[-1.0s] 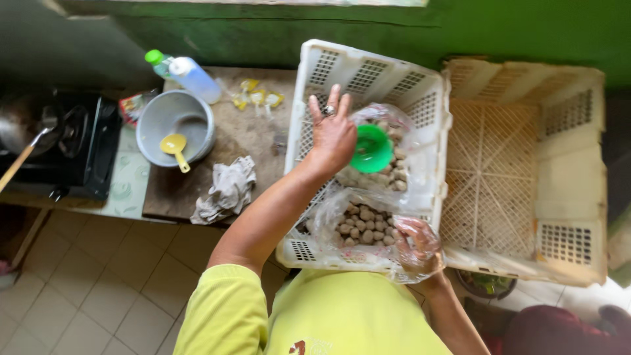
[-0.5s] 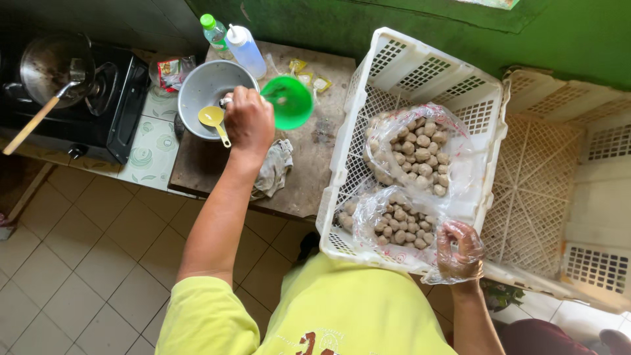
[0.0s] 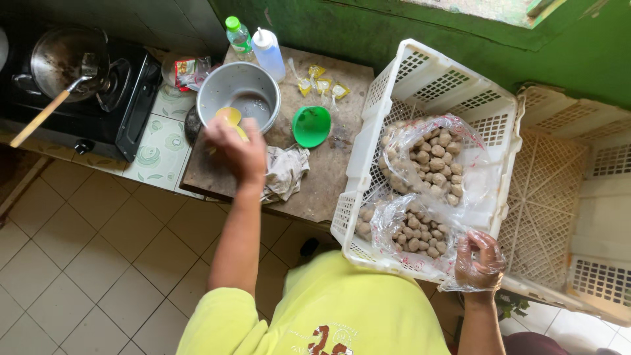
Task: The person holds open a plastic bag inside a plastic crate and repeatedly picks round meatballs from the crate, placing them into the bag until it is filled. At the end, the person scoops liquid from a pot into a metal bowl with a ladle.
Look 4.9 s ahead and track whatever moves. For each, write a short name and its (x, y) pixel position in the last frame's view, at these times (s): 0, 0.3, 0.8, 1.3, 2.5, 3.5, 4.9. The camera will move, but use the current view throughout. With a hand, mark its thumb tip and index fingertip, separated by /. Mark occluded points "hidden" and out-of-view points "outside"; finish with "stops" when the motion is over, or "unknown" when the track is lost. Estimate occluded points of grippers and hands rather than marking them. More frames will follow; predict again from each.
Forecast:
gray metal pot: (239, 99) (239, 100) (347, 130) (426, 191) (353, 204) (268, 195) (209, 158)
yellow plastic ladle: (231, 118) (231, 118) (328, 153) (406, 223) (339, 237) (276, 229) (226, 186)
left hand: (251, 120)/(233, 114) (225, 125)/(228, 125) (301, 171)/(308, 166) (378, 207)/(381, 208) (305, 243)/(313, 230) (244, 242)/(251, 235) (197, 196)/(199, 194)
right hand: (463, 239)/(469, 233) (460, 239)/(466, 232) (439, 208)/(447, 202) (412, 223)/(420, 210) (443, 173)/(443, 161) (417, 167)/(412, 138) (408, 159)/(404, 131)

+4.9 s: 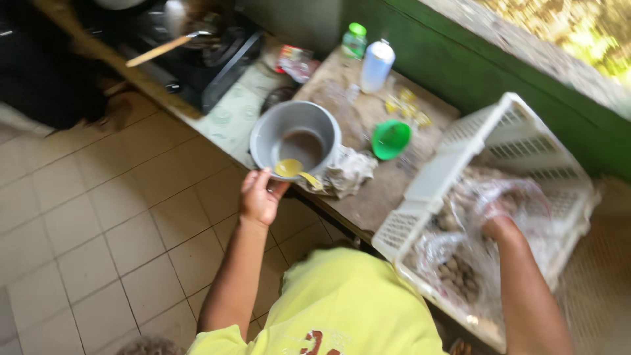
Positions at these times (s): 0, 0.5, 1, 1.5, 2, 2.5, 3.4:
gray metal pot: (295, 141) (314, 128) (334, 114) (334, 114) (334, 114) (322, 105) (322, 104)
yellow plastic ladle: (294, 171) (310, 155) (323, 134) stops
left hand: (266, 170)/(269, 169) (282, 148)/(288, 143) (302, 145)/(300, 144) (456, 276)/(466, 250) (401, 199)/(399, 188) (307, 129)/(305, 132) (309, 119)/(306, 126)
right hand: (465, 209)/(469, 183) (509, 245)/(517, 226) (490, 265)/(487, 232) (464, 219)/(463, 189) (504, 249)/(510, 241) (518, 234)/(528, 232) (533, 219)/(543, 218)

